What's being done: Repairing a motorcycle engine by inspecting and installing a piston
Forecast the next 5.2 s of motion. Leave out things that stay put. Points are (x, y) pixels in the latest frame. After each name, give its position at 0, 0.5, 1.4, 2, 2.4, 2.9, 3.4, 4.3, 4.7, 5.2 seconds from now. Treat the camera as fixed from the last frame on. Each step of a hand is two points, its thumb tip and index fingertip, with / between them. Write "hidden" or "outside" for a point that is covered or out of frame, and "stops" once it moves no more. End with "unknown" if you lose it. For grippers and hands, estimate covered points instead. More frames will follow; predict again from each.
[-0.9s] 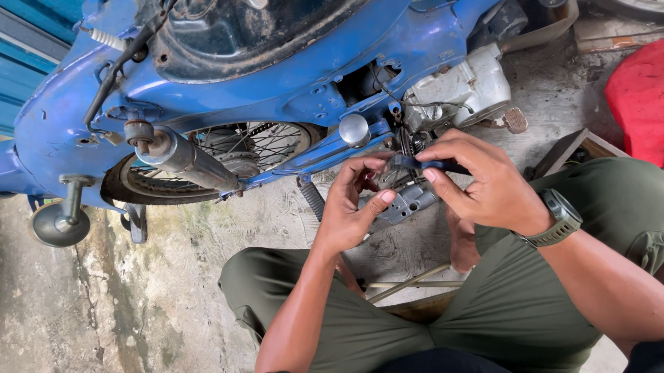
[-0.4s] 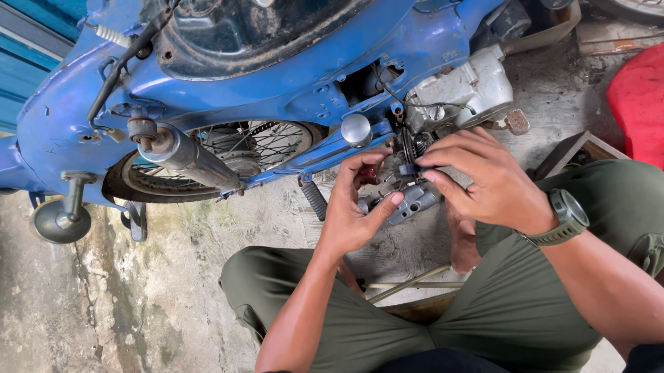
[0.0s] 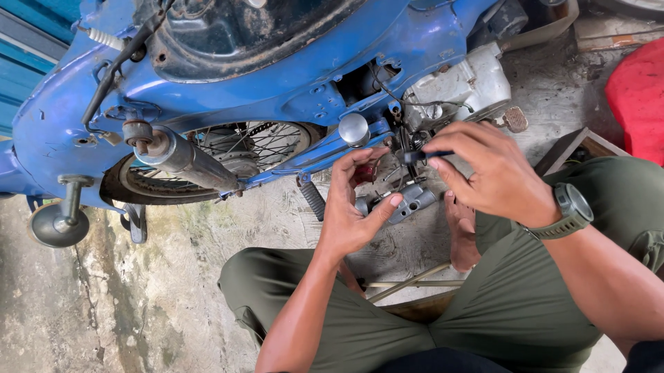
gray metal piston: (390, 177) (390, 184) (391, 185) (392, 187) (392, 189) (393, 185) (392, 190) (392, 189) stops
blue-handled brush: (436, 154) (422, 174) (424, 171) (425, 174) (425, 173) (435, 162) (432, 165) (436, 158) (432, 157) (439, 154)
left hand: (398, 196)/(370, 156) (410, 206)/(369, 152) (412, 212)/(365, 152) (416, 211)/(368, 155) (417, 211)/(369, 154) (415, 210)/(367, 154) (417, 211)/(371, 154) (416, 207)/(374, 155) (416, 205)/(378, 154) (412, 203)/(373, 154)
right hand: (431, 161)/(426, 149) (416, 180)/(408, 170) (416, 175)/(413, 168) (412, 183)/(410, 176) (413, 178)/(412, 173) (420, 169)/(420, 166) (413, 180)/(414, 179) (416, 176)/(416, 172) (412, 179)/(412, 177) (417, 170)/(418, 168)

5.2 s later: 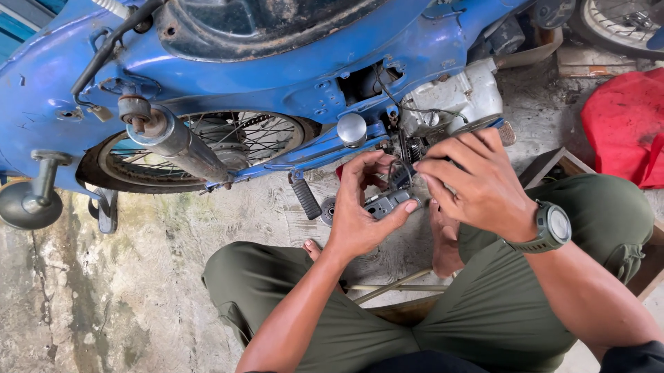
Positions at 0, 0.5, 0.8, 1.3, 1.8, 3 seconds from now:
right hand: (422, 172)/(422, 170) (416, 179)/(417, 177) (419, 184)/(417, 179) (417, 185)/(416, 181) (418, 184)/(414, 176) (421, 170)/(423, 168)

